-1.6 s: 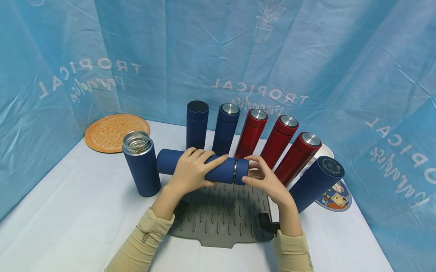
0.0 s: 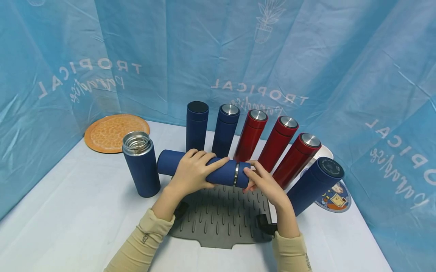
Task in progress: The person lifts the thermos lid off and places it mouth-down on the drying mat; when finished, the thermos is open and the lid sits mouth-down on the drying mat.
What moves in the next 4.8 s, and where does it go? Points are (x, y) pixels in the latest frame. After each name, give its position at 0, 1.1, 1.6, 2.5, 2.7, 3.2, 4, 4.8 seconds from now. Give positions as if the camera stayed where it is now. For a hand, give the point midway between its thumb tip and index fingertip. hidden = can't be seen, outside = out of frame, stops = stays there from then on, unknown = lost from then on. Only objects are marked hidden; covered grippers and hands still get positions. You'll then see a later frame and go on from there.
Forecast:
blue thermos body: (198, 168) (198, 168) (199, 159) (180, 147) (178, 147) (173, 144) (162, 138) (162, 138)
blue lid with printed black top: (244, 175) (247, 173) (261, 167) (258, 168) (257, 168) (258, 168) (250, 170) (213, 165)
left hand: (218, 173) (218, 170) (212, 159) (182, 142) (179, 141) (173, 138) (158, 128) (157, 127)
right hand: (239, 167) (242, 165) (258, 159) (255, 161) (254, 161) (254, 161) (246, 163) (206, 162)

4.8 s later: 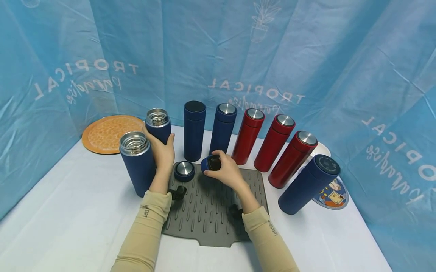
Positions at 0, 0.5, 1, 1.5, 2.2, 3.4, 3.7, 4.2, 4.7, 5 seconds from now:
blue lid with printed black top: (211, 165) (204, 170) (202, 172) (205, 175) stops
blue thermos body: (193, 138) (193, 138) (193, 138) (193, 138) (193, 138) (194, 138) (194, 138) (194, 139) (194, 149) (195, 153)
blue lid with plain black top: (195, 110) (195, 110) (195, 110) (195, 110) (195, 110) (194, 111) (194, 111) (191, 113) (183, 123) (187, 127)
right hand: (204, 162) (198, 169) (196, 171) (206, 165) (241, 171) (249, 177) stops

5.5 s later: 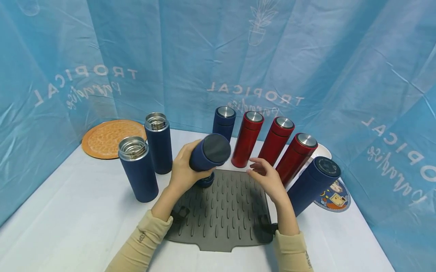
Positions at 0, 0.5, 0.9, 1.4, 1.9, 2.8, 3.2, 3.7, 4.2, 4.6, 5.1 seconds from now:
blue thermos body: (201, 159) (200, 166) (198, 167) (198, 169) stops
blue lid with plain black top: (214, 150) (239, 169) (240, 173) stops
left hand: (203, 155) (215, 166) (216, 169) (215, 170) stops
right hand: (244, 165) (245, 159) (236, 163) (235, 167) (233, 169) (234, 172) (238, 167) (235, 172) (236, 170) (237, 167) (236, 170)

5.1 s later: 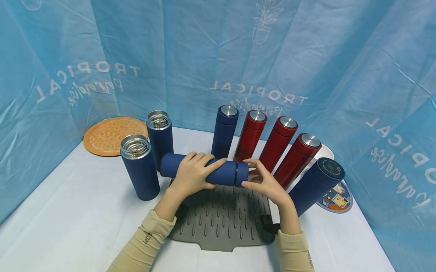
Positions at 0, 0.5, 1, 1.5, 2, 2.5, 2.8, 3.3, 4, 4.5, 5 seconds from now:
blue thermos body: (198, 169) (198, 169) (197, 168) (197, 168) (198, 169) (201, 168) (204, 162) (200, 137) (197, 140) (194, 136) (195, 136)
blue lid with plain black top: (243, 175) (243, 175) (242, 173) (242, 174) (243, 175) (253, 170) (255, 169) (251, 170) (248, 172) (246, 172) (237, 169)
left hand: (217, 173) (217, 172) (216, 172) (216, 172) (216, 172) (217, 170) (215, 160) (198, 133) (194, 136) (190, 127) (190, 126)
right hand: (238, 170) (241, 167) (238, 168) (238, 168) (240, 163) (246, 166) (249, 165) (244, 166) (241, 168) (240, 169) (230, 167)

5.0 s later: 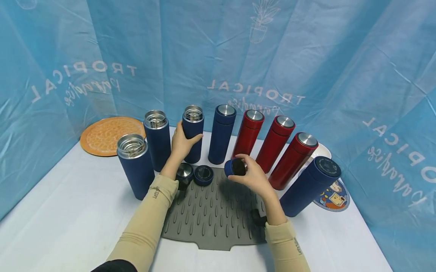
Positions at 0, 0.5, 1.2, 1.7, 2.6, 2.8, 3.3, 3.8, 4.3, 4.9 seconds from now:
blue lid with plain black top: (235, 168) (222, 175) (220, 178) (224, 179) stops
blue thermos body: (220, 141) (220, 141) (220, 141) (220, 141) (220, 141) (220, 141) (221, 140) (221, 142) (217, 148) (207, 160)
blue lid with silver top: (225, 114) (225, 114) (225, 114) (225, 114) (225, 114) (225, 114) (224, 114) (225, 117) (219, 126) (230, 154)
right hand: (227, 166) (217, 174) (215, 176) (239, 173) (248, 183) (247, 183) (246, 183) (246, 183) (246, 183) (248, 174)

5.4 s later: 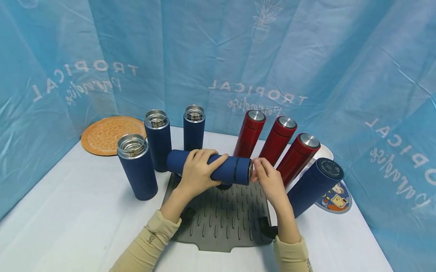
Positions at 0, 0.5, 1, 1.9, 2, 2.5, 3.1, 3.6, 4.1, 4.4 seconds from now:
right hand: (247, 162) (239, 166) (237, 170) (237, 168) (237, 169) (237, 173) (238, 169) (238, 167) (236, 174) (238, 166)

